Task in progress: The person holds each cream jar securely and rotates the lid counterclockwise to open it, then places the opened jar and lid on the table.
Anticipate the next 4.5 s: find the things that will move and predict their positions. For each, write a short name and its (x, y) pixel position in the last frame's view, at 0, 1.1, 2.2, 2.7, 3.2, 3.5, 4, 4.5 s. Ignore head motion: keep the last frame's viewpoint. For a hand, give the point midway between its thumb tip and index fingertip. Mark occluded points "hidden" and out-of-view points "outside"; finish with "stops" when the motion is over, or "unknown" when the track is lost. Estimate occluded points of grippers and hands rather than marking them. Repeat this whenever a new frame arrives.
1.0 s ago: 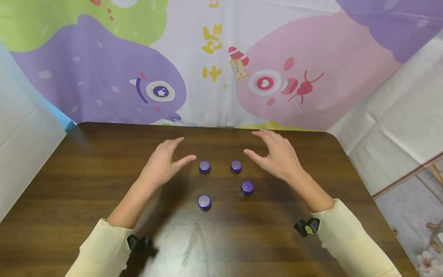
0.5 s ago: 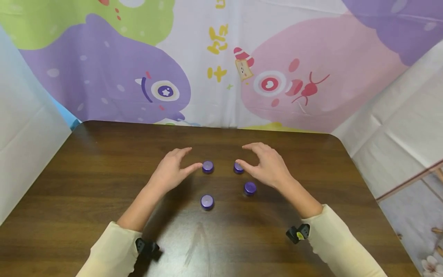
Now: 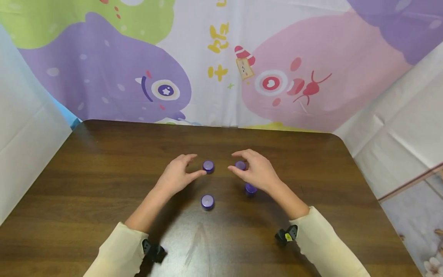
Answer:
left hand: (200, 163) (203, 166) (205, 166) (206, 167) (206, 170) (209, 170) (210, 173) (211, 173)
right hand: (228, 161) (213, 166) (210, 165) (209, 165) (207, 166) (209, 166) (209, 170) (209, 173)

